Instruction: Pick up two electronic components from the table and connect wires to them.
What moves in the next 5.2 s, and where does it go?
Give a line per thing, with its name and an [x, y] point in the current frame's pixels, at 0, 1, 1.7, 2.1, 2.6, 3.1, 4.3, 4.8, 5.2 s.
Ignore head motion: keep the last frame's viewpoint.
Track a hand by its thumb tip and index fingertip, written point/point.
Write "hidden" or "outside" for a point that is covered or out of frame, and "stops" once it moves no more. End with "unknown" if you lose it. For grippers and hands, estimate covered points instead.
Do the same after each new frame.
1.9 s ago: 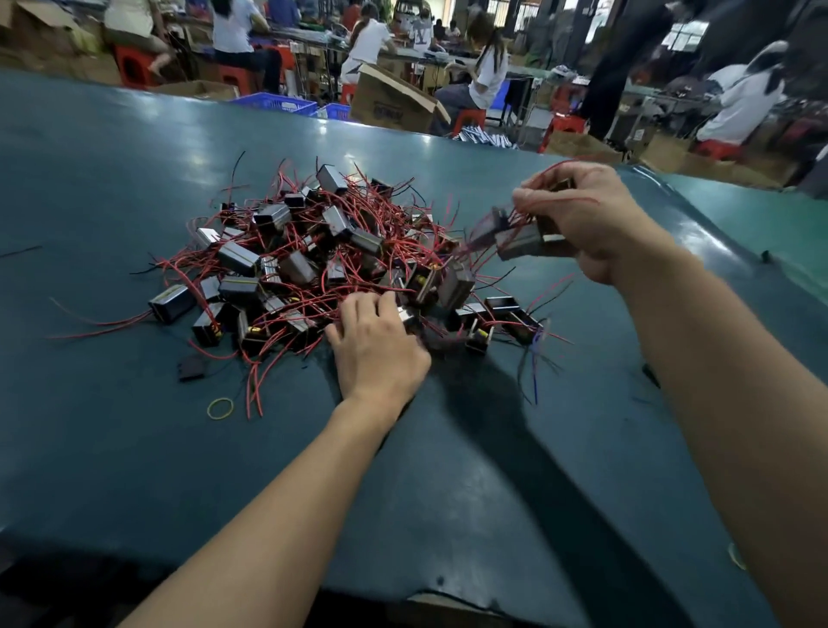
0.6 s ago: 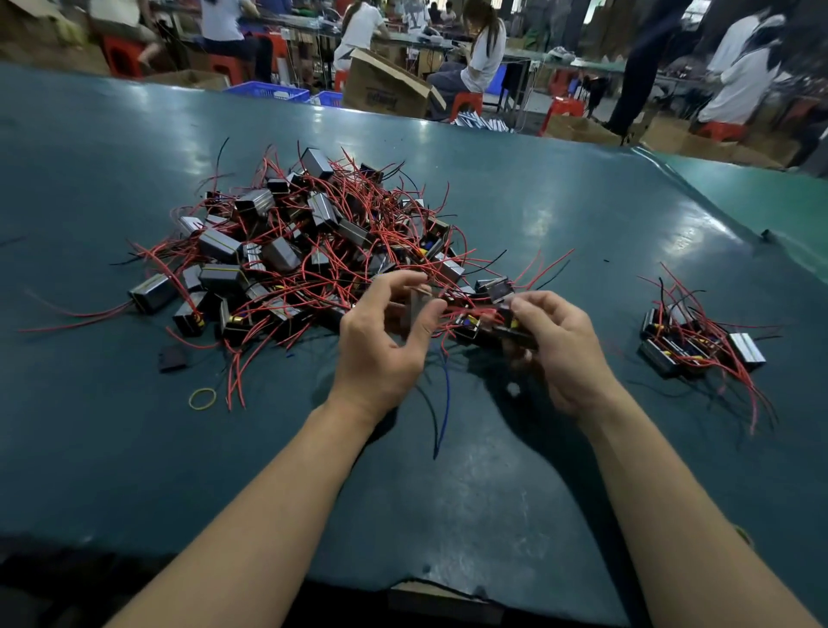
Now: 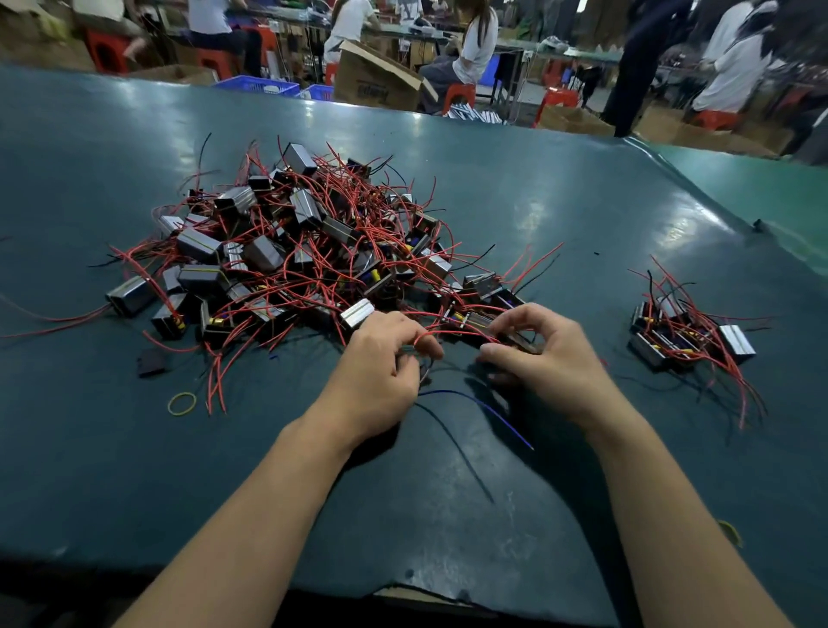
black box component with red wires: [507, 365] [479, 395] [509, 349] [504, 369] [503, 389] [506, 399] [515, 401] [504, 401] [449, 376]
black box component with blue and red wires: [411, 359] hidden [381, 386] [400, 380] [382, 359] hidden [316, 335] stops
left hand: [400, 356]/[438, 356] [388, 348]/[424, 333] [368, 331]/[383, 330] [411, 338]/[421, 333] [387, 304]/[384, 305] [388, 288]/[373, 270] [452, 354]/[447, 359] [418, 329]/[420, 334] [442, 335]/[448, 333]
right hand: [481, 351]/[491, 337] [495, 329]/[488, 316] [524, 322]/[507, 314] [512, 320]/[499, 305] [497, 318]/[496, 331] [492, 325]/[499, 338] [556, 287]/[546, 312] [517, 363]/[514, 346] [461, 354]/[463, 327]

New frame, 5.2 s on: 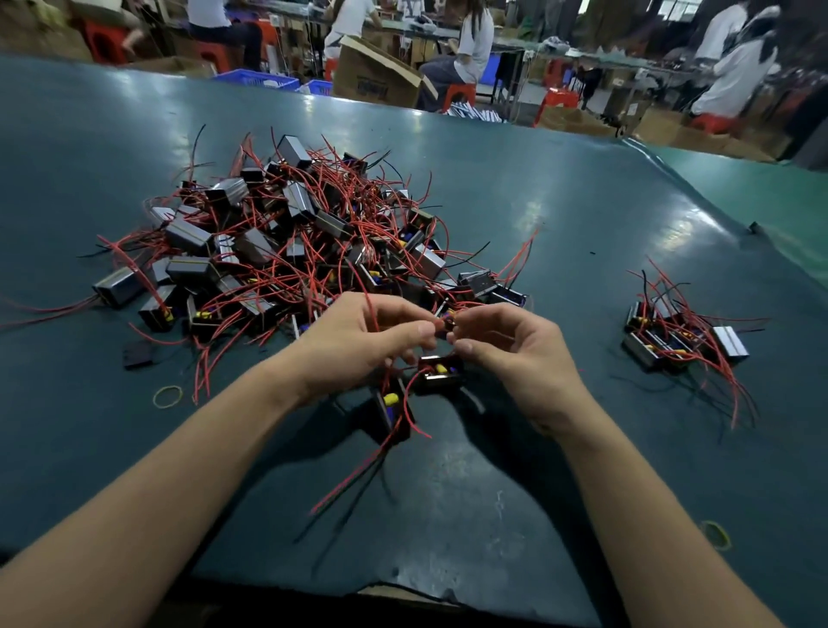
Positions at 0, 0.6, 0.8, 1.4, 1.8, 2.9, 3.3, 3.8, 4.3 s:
black box component with red wires: [440, 373] [515, 309] [536, 321] [459, 386] [455, 391] [444, 385] [449, 400] [453, 401] [451, 408]
black box component with blue and red wires: [305, 323] [304, 319] [269, 251] [388, 372] [433, 378] [413, 379] [408, 360] [416, 364] [399, 352]
black box component with red wires: [392, 412] [311, 351] stops
left hand: [433, 331]/[439, 329] [310, 323]/[304, 282] [290, 262]/[255, 203] [425, 338]/[412, 314] [454, 341]/[434, 321] [452, 346]/[436, 318] [453, 348]/[447, 327] [460, 350]/[451, 346] [440, 340]/[427, 325]
right hand: [453, 351]/[455, 323] [556, 286]/[566, 281] [580, 285]/[594, 275] [484, 334]/[481, 321] [460, 329]/[463, 325] [455, 335]/[453, 336] [450, 351]/[447, 369] [474, 359]/[459, 365] [458, 346]/[453, 338]

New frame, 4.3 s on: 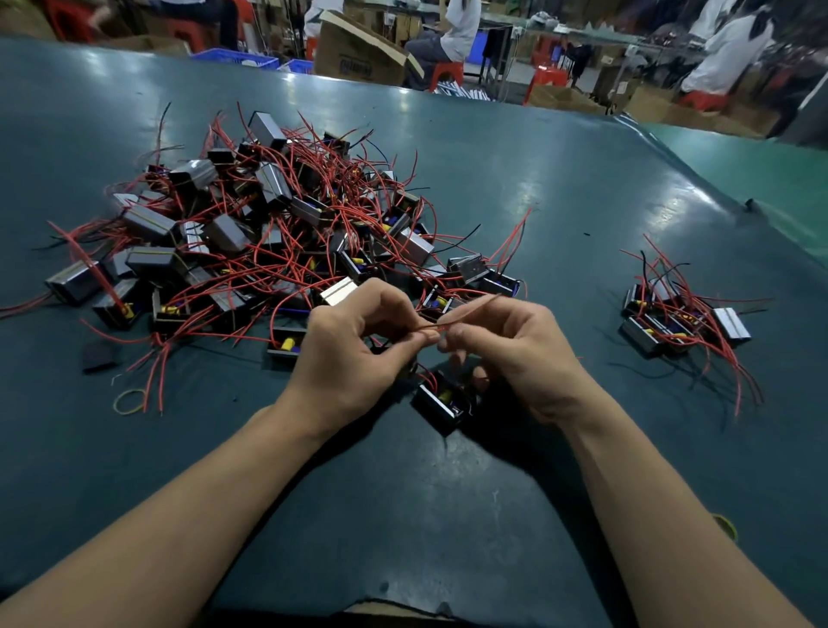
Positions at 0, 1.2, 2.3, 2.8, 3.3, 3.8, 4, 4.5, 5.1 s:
black box component with red wires: [442, 403] [441, 412] [421, 389] [421, 375] [408, 366] [415, 363] [421, 365] [421, 370] [421, 375]
left hand: [429, 331]/[415, 315] [424, 328]/[398, 323] [429, 318]/[429, 318] [426, 317]/[423, 323] [422, 315]/[420, 323] [417, 319]/[429, 318] [419, 320]/[432, 315] [419, 329]/[427, 326] [425, 336]/[431, 336]
right hand: [450, 336]/[444, 327] [483, 311]/[480, 317] [427, 332]/[443, 352] [432, 318]/[430, 326] [434, 323]/[440, 324] [437, 324]/[434, 320] [437, 319]/[435, 317] [442, 326]/[440, 326] [434, 330]/[442, 338]

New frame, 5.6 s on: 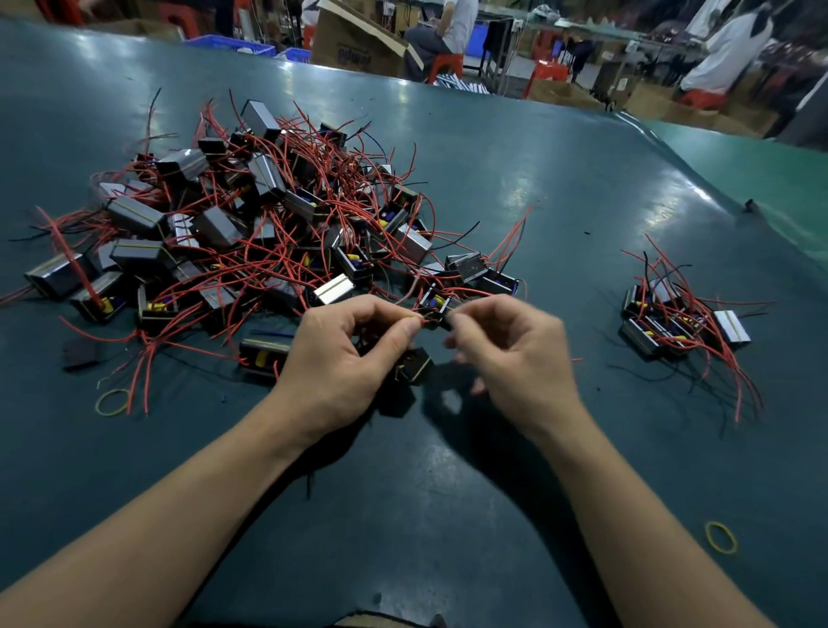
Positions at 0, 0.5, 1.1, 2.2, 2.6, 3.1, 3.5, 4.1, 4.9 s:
black box component with blue and red wires: [369, 342] [363, 337] [368, 344] [383, 353] [370, 349] [373, 351] [385, 350] [379, 343] [379, 347]
right hand: [451, 321]/[454, 324] [428, 321]/[426, 327] [437, 314]/[439, 334] [427, 323]/[433, 346] [427, 324]/[428, 311] [429, 328]/[429, 343] [441, 312]/[441, 343] [428, 312]/[427, 322] [436, 322]/[444, 342]

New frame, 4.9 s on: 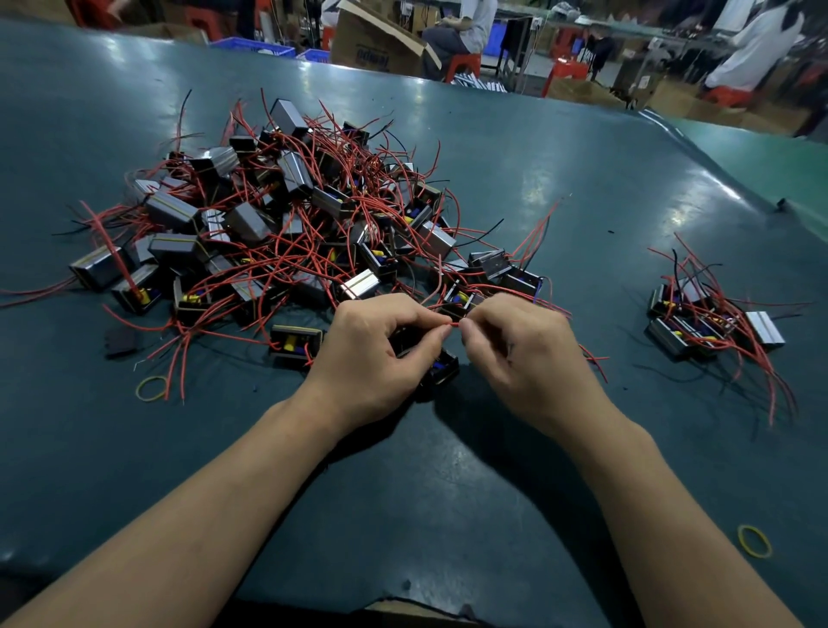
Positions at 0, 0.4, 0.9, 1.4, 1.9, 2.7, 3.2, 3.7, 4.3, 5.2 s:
black box component with red wires: [440, 370] [445, 369] [445, 357] [445, 362] [441, 354] [451, 350] hidden hidden hidden [437, 351]
left hand: [444, 323]/[447, 315] [442, 333]/[453, 276] [407, 299]/[415, 266] [403, 330]/[427, 321] [422, 336]/[424, 328] [443, 324]/[450, 311] [453, 329]/[458, 312] [449, 325]/[448, 314] [446, 336]/[445, 329] [430, 313]/[425, 313]
right hand: [463, 318]/[470, 337] [475, 316]/[478, 336] [480, 300]/[475, 329] [476, 302]/[480, 314] [450, 349]/[454, 351] [458, 325]/[447, 323] [458, 323]/[465, 324] [450, 335]/[456, 320] [447, 342]/[456, 339] [448, 349]/[455, 342]

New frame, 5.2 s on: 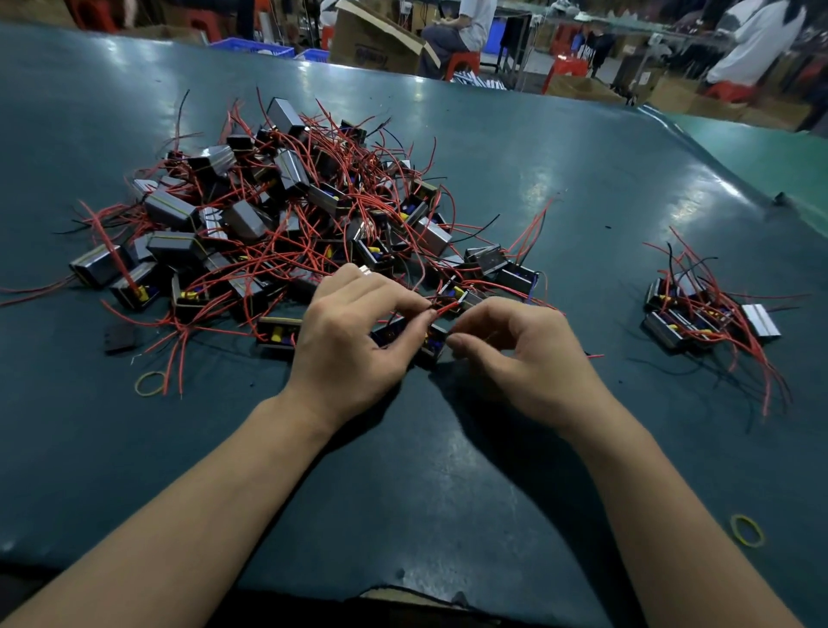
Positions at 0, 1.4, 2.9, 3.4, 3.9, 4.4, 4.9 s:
black box component with blue and red wires: [392, 333] [408, 342] [405, 341] [415, 345] [412, 341] [417, 354] [421, 366]
left hand: [424, 306]/[419, 307] [440, 323]/[440, 318] [432, 317]/[432, 318] [448, 319]/[451, 312] [438, 317]/[440, 317] [453, 311]/[447, 309] [429, 297]/[435, 274]
right hand: [443, 342]/[450, 335] [454, 324]/[453, 319] [445, 316]/[445, 315] [459, 326]/[465, 333] [456, 320]/[453, 318] [466, 322]/[466, 342] [467, 311]/[476, 328]

